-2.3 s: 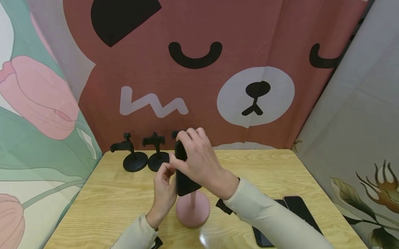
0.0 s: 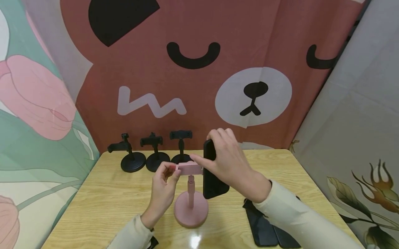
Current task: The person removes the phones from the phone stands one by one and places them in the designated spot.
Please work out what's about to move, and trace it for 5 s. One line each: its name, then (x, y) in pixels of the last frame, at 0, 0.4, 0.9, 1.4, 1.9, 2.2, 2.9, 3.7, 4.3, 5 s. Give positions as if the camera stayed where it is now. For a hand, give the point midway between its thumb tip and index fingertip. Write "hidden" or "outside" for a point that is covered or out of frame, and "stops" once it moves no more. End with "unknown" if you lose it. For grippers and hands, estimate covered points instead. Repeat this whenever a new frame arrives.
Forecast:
black smartphone: (216, 169) (222, 171) (226, 174) (228, 175) (232, 178) (234, 182) (237, 191) (238, 193) (239, 197) (242, 199)
pink phone stand: (191, 195) (191, 195) (191, 196) (191, 195) (191, 195) (191, 195) (191, 195) (195, 187) (198, 173) (206, 163)
left hand: (181, 169) (181, 169) (182, 169) (182, 169) (182, 169) (183, 170) (185, 169) (187, 158) (194, 146) (203, 137)
right hand: (201, 152) (207, 154) (212, 157) (215, 159) (218, 162) (220, 166) (224, 175) (225, 177) (226, 181) (228, 184)

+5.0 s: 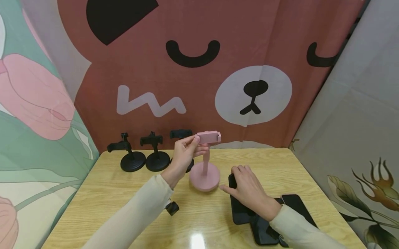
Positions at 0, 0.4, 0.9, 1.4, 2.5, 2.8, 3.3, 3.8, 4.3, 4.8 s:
black smartphone: (242, 199) (242, 200) (241, 202) (241, 204) (241, 205) (241, 207) (240, 211) stops
pink phone stand: (206, 162) (210, 158) (212, 153) (211, 151) stops
left hand: (203, 136) (208, 132) (211, 128) (210, 127) stops
right hand: (228, 183) (228, 186) (228, 188) (227, 190) (228, 190) (228, 191) (227, 196) stops

